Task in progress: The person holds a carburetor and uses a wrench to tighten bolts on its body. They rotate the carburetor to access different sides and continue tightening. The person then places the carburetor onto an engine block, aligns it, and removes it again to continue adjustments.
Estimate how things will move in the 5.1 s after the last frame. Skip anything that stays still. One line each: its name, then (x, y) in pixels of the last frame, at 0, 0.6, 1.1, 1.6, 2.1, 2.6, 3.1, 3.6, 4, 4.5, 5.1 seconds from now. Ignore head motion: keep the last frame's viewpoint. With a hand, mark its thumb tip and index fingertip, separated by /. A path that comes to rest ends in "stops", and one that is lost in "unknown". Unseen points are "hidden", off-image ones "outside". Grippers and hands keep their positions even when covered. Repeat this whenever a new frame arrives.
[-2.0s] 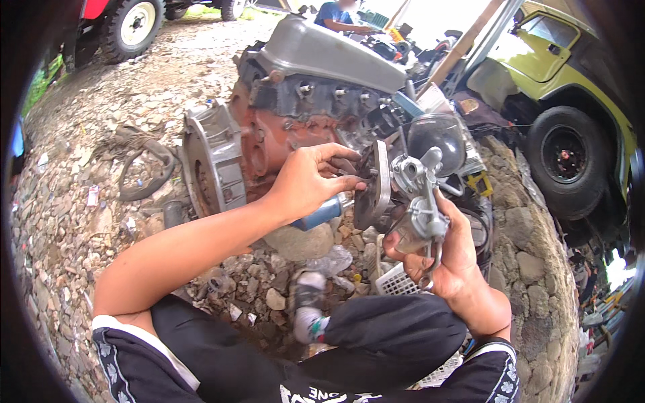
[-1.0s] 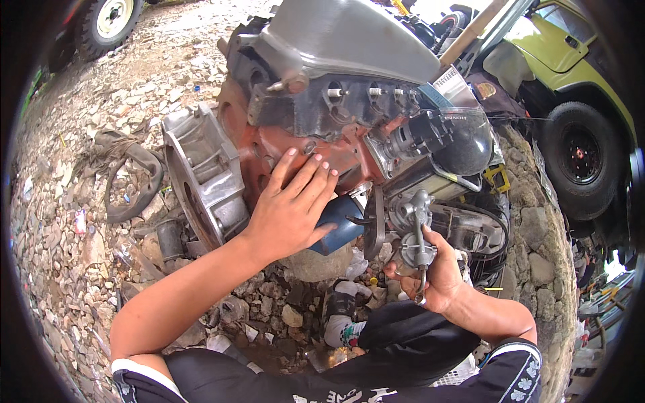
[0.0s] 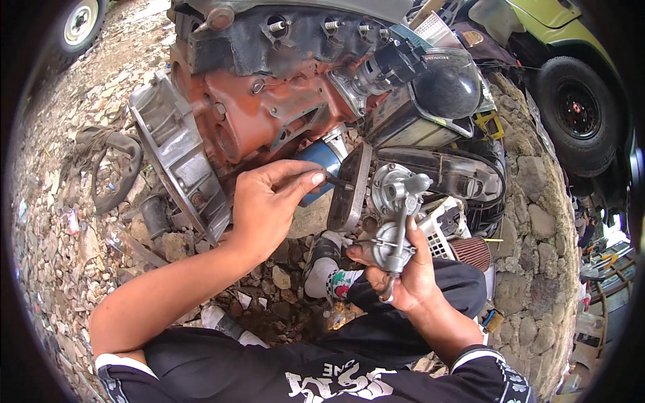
grey metal carburetor with glass bowl and hose: (381, 207) (351, 182) (373, 196) (371, 214) (376, 227) (377, 229) (365, 198) (330, 175) (318, 156) (314, 143) (299, 142)
left hand: (318, 177)/(318, 171) (301, 158)/(311, 123) (368, 237)/(379, 162) (366, 255)/(383, 185) (390, 273)/(404, 209) (391, 278)/(412, 218) (348, 236)/(362, 146) (311, 159)/(301, 96) (290, 143)/(294, 101) (284, 140)/(289, 108) (286, 139)/(279, 104)
right hand: (417, 213)/(365, 223) (372, 194)/(338, 179) (393, 219)/(342, 180) (383, 222)/(344, 186) (373, 224)/(336, 191) (367, 229)/(333, 197) (396, 224)/(351, 192) (343, 180)/(310, 179) (325, 162)/(309, 162) (324, 163)/(308, 156) (308, 166)/(301, 158)

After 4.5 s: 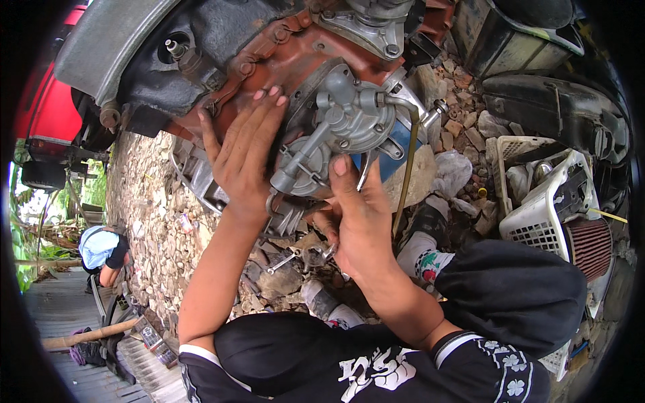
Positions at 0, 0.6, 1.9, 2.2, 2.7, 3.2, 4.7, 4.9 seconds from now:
grey metal carburetor with glass bowl and hose: (333, 126) (325, 123) (360, 151) (381, 158) (354, 179) (270, 235) (249, 266) (303, 249)
left hand: (295, 135)/(279, 97) (298, 131)/(275, 92) (313, 147)/(283, 94) (305, 155)/(292, 108) (326, 183)/(322, 149) (237, 211)/(291, 198) (202, 294)/(211, 258) (272, 286)/(262, 254)
right hand: (341, 157)/(342, 138) (337, 158)/(345, 137) (358, 167)/(374, 140) (368, 193)/(403, 138) (341, 247)/(370, 176) (274, 295)/(259, 244) (331, 241)/(298, 210) (358, 211)/(319, 208)

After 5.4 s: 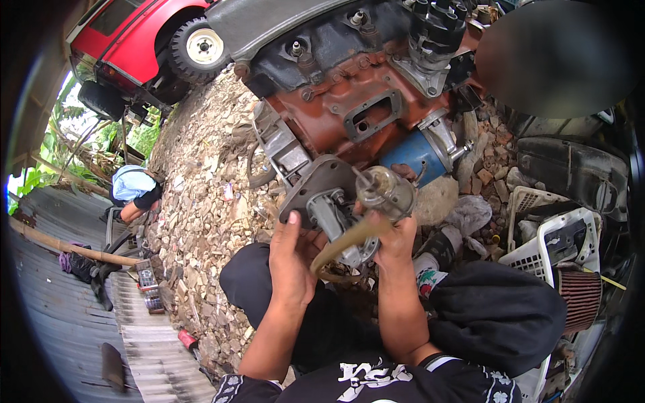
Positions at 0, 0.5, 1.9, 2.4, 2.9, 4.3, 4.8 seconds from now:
grey metal carburetor with glass bowl and hose: (345, 210) (347, 218) (345, 240) (360, 264) (362, 216) (370, 210) (388, 157)
left hand: (289, 211)/(309, 206) (287, 214)/(297, 193) (277, 236)/(293, 211) (317, 263)/(325, 242) (338, 196)/(340, 190) (345, 158)/(354, 145) (365, 127)/(396, 131)
right hand: (364, 215)/(392, 170) (368, 244)/(394, 179) (373, 226)/(342, 200) (372, 223)/(341, 204) (383, 206)/(349, 190) (395, 253)/(396, 195) (383, 197)/(425, 134)

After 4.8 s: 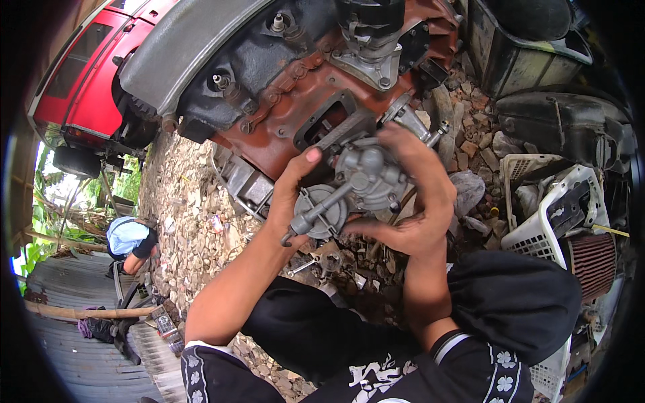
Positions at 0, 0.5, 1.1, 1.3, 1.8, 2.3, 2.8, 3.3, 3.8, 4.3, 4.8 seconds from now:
grey metal carburetor with glass bowl and hose: (348, 176) (347, 146) (347, 147) (347, 145) (342, 144) (353, 154) (349, 154) (348, 147) (340, 151) (332, 155) (349, 151)
left hand: (314, 147)/(355, 137) (312, 137)/(340, 138) (299, 174)/(299, 155) (334, 200)/(307, 147) (323, 207)/(305, 158) (327, 213)/(319, 170) (318, 213)/(310, 171) (322, 209)/(309, 167) (325, 211)/(294, 160) (320, 211)/(301, 164) (330, 213)/(322, 172)
right hand: (352, 224)/(382, 145) (360, 165)/(409, 131) (348, 159)/(410, 135) (347, 161)/(400, 139) (351, 155)/(408, 128) (359, 160)/(416, 140) (352, 157)/(409, 138) (354, 151)/(408, 130) (343, 155)/(379, 146) (339, 161)/(371, 151) (354, 157)/(387, 153)

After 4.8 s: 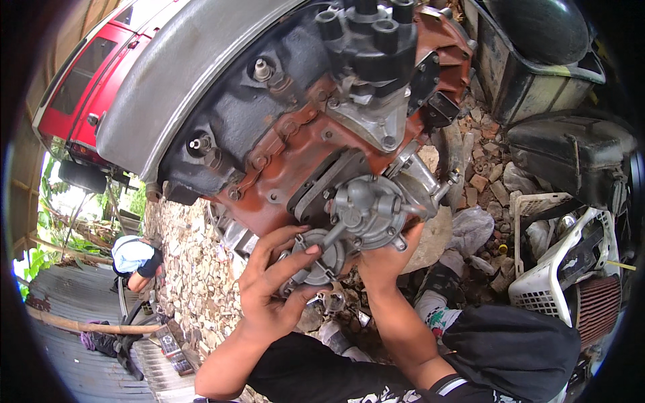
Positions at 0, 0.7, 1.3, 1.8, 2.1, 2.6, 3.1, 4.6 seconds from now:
grey metal carburetor with glass bowl and hose: (348, 214) (350, 214) (345, 215) (380, 216) (383, 249) (297, 323) (273, 358) outside
left hand: (326, 282)/(317, 245) (330, 276)/(297, 225) (322, 274)/(301, 231) (361, 322)/(325, 250) (309, 324)/(275, 268) (213, 330)/(236, 286) (204, 369)/(212, 318) outside
right hand: (354, 216)/(390, 210) (360, 205)/(395, 197) (353, 212)/(388, 208) (378, 225)/(402, 203) (389, 261)/(372, 229) (329, 323)/(278, 289) (290, 347)/(277, 310) (254, 283)/(252, 284)

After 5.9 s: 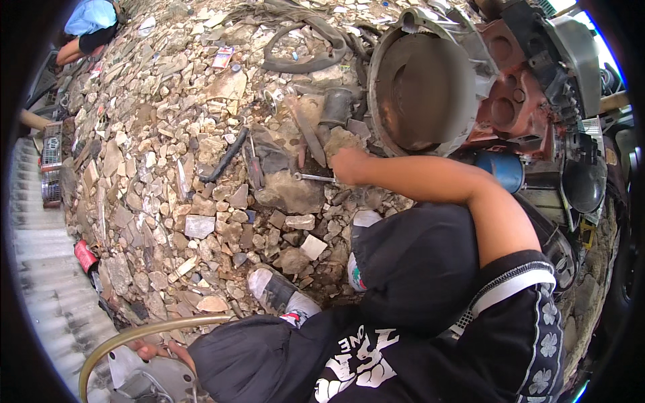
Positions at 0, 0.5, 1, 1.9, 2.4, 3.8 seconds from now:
grey metal carburetor with glass bowl and hose: (151, 381) (145, 398) (155, 377) (224, 385) outside outside
screwdriver with dark brown handle: (255, 165) (255, 165) (252, 175) (252, 183) (257, 186) (255, 196)
small silver wrench: (315, 177) (315, 177) (315, 177) (315, 177) (315, 177) (304, 171)
left hand: (117, 367)/(123, 324) (114, 366)/(124, 326) (111, 353)/(123, 312) (139, 378)/(142, 302) (147, 402)/(144, 327) (135, 380)/(140, 349)
right hand: (342, 174)/(343, 171) (272, 174)/(276, 162) (275, 180)/(263, 168) (283, 186)/(250, 188) (278, 190)/(266, 185) (312, 178)/(316, 169)

